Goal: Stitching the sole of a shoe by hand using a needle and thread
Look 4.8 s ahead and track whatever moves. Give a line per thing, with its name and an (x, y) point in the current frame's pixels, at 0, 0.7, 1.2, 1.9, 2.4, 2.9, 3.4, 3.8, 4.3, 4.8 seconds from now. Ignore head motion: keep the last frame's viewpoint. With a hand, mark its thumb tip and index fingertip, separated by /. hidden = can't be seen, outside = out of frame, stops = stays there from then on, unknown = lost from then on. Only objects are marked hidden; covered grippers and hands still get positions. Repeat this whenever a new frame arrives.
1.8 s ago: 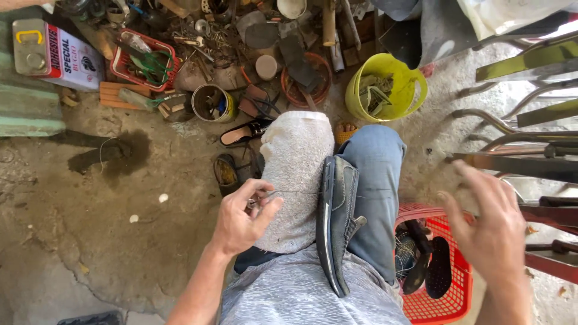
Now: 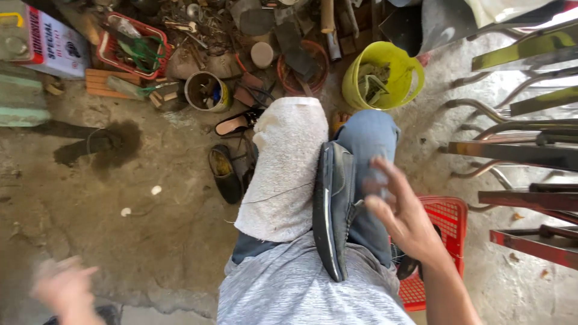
dark leather loafer: (332, 209) (332, 209) (332, 209) (332, 209) (339, 209) (402, 162) (425, 173) (396, 233) (380, 225) (531, 179)
dark sewing thread: (278, 193) (278, 199) (289, 182) (285, 183) (293, 179) (312, 209) hidden hidden hidden (308, 192)
left hand: (70, 261)/(60, 257) (317, 202)/(319, 188) (144, 187)/(151, 184) (227, 192)/(232, 185) (319, 198)/(324, 178) (302, 226)/(306, 227) (346, 240)/(355, 235) (344, 212)/(340, 218) (394, 169)/(372, 175) (249, 206)/(250, 205)
right hand: (371, 202)/(377, 161) (382, 231)/(390, 234) (410, 221)/(403, 219) (472, 220)/(473, 226) (356, 193)/(349, 191) (392, 177)/(389, 178) (449, 172)/(440, 163) (428, 250)/(412, 233) (372, 238)/(405, 250) (548, 175)/(532, 210)

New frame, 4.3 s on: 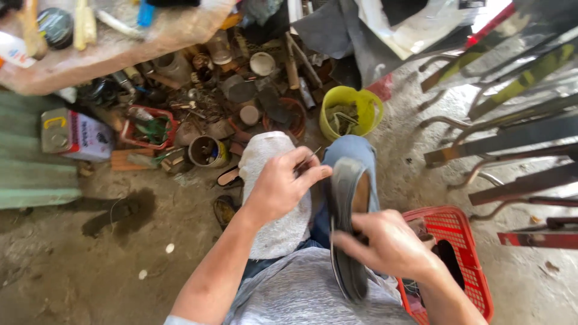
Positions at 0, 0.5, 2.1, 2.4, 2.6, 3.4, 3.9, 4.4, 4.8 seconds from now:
dark leather loafer: (349, 227) (467, 164) (442, 240) (448, 247) (440, 250) (426, 252) (423, 261) (404, 199) (358, 245)
dark sewing thread: hidden (276, 206) hidden hidden hidden hidden (264, 224) hidden hidden
left hand: (328, 168)/(315, 177) (227, 223)/(228, 222) unknown
right hand: (336, 236)/(368, 242) (474, 156)/(473, 188) (470, 215)/(464, 207) (469, 212)/(451, 200) (457, 216)/(430, 201) (422, 196)/(407, 212) (430, 204)/(428, 229) (439, 184)/(427, 196) (381, 207)/(371, 202)

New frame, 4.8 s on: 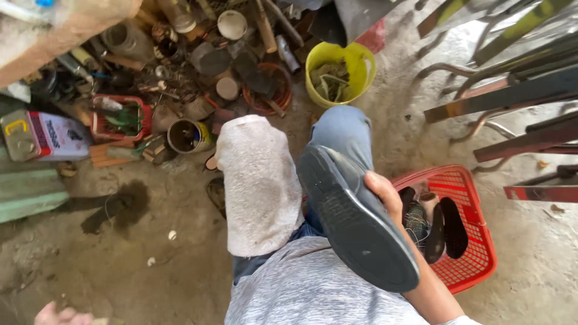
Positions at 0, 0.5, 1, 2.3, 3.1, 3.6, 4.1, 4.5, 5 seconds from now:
dark leather loafer: (357, 217) (374, 210) (368, 212) (311, 210) (313, 201) (311, 205) (306, 213) (317, 214) (312, 214)
stitching awl needle: hidden (241, 214) (350, 183) (290, 204) hidden hidden (285, 200) stops
dark sewing thread: hidden hidden (262, 201) (262, 201) (262, 201) (262, 201) (248, 202) (254, 203) (238, 210)
left hand: (58, 280)/(83, 293) (244, 220)/(245, 205) (321, 206)/(343, 187) (270, 227)/(285, 204) (288, 212)/(299, 192) (287, 204)/(293, 190) (279, 206)/(282, 199) (282, 209)/(289, 201) (278, 203)/(282, 204)
right hand: (379, 177)/(368, 172) (382, 171)/(352, 176) (382, 171)/(358, 179) (305, 222)/(312, 216) (307, 213)/(317, 209) (303, 220)/(329, 217) (324, 189)/(325, 185) (330, 189)/(323, 181) (314, 193)/(306, 189)

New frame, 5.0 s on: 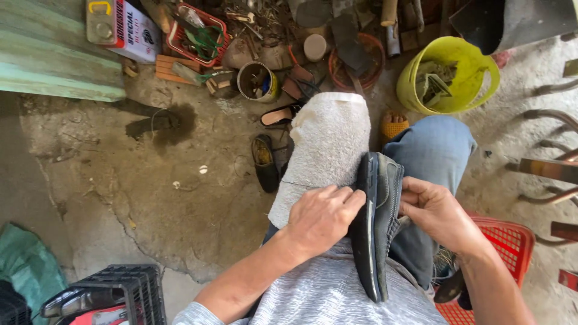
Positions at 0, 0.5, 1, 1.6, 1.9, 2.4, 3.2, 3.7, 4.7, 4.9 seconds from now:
dark leather loafer: (377, 224) (374, 222) (377, 219) (379, 219) (379, 219) (380, 219) (380, 220) (391, 227) (402, 229) (396, 227)
stitching awl needle: (358, 197) (357, 196) (336, 192) (319, 179) (310, 172) (332, 211) (367, 203) (365, 218) (397, 217) (398, 224)
dark sewing thread: (298, 185) (303, 183) (336, 185) (335, 184) (340, 174) (329, 179) (311, 174) (320, 179) (326, 182) (327, 182)
left hand: (351, 201)/(353, 203) (360, 207)/(353, 199) (355, 209)/(317, 202) (335, 203)/(303, 209) (317, 184)/(311, 201) (346, 206)/(337, 211) (364, 190)/(363, 190) (366, 198)/(374, 195) (389, 199)/(394, 203) (381, 200)/(401, 202)
right hand: (388, 205)/(379, 196) (394, 214)/(383, 207) (391, 207)/(381, 198) (419, 219)/(440, 237) (514, 223)/(494, 239) (390, 222)/(399, 218) (402, 217)/(395, 200) (428, 215)/(420, 224) (436, 212)/(429, 221) (434, 215)/(428, 224)

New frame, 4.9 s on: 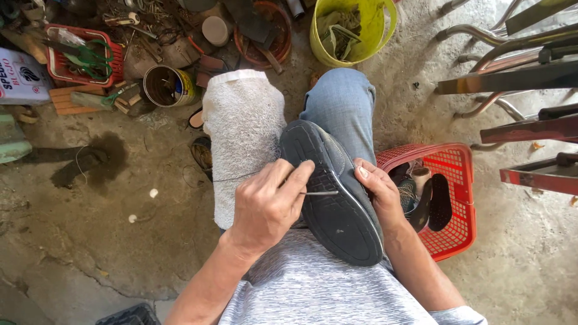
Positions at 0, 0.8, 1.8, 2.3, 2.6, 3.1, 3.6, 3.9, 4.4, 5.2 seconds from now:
dark leather loafer: (331, 192) (328, 193) (305, 186) (306, 185) (307, 188) (306, 186) (301, 180) (301, 181) (303, 177) (324, 198)
stitching awl needle: (319, 193) (318, 189) (86, 251) (53, 295) (93, 277) (171, 242) (269, 198) (270, 197) (283, 198) (322, 235)
dark sewing thread: (235, 178) (238, 179) (262, 181) (246, 193) (251, 192) (260, 191) (229, 205) (209, 193) (231, 208) (261, 184)
left hand: (297, 176)/(314, 171) (304, 172)/(307, 173) (97, 247)/(110, 258) (38, 277)/(65, 287) (7, 305)/(15, 297) (137, 226)/(133, 218) (269, 180)/(277, 172) (266, 178)/(275, 166) (273, 176)/(283, 165) (315, 203)/(318, 185)
right hand: (359, 169)/(358, 179) (355, 175)/(353, 185) (317, 187)/(332, 193) (320, 184)/(337, 193) (323, 185)/(341, 194) (324, 187)/(333, 167) (393, 178)/(397, 199) (466, 138)/(446, 159) (400, 150)/(407, 167) (348, 200)/(332, 183)

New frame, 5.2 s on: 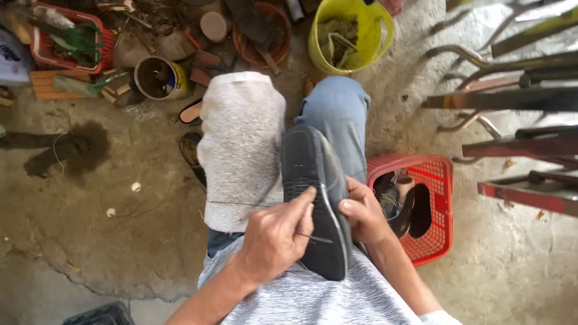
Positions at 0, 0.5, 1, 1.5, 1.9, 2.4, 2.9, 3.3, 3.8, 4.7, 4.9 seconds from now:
dark leather loafer: (316, 202) (340, 211) (337, 209) (336, 208) (330, 199) (308, 183) (308, 175) (306, 176) (296, 188) stops
stitching awl needle: (315, 238) (328, 232) (346, 201) (346, 202) (329, 194) (294, 182) (269, 190) hidden hidden hidden hidden
left hand: (310, 207)/(314, 189) (330, 205)/(336, 191) (314, 226)/(338, 205) (308, 229)/(342, 205) (293, 224)/(323, 196) (269, 202)/(289, 181) (278, 196)/(301, 175) (287, 181)/(297, 170) (264, 183)/(277, 174) (269, 186)/(280, 180) (270, 184)/(282, 176)
right hand: (340, 205)/(325, 188) (372, 202)/(355, 202) (369, 205)/(351, 206) (368, 205)/(346, 200) (356, 199)/(340, 192) (308, 203)/(315, 200) (311, 193)/(305, 172) (302, 195)/(312, 190) (358, 148)/(356, 135) (308, 173)/(299, 170) (301, 175)/(295, 170)

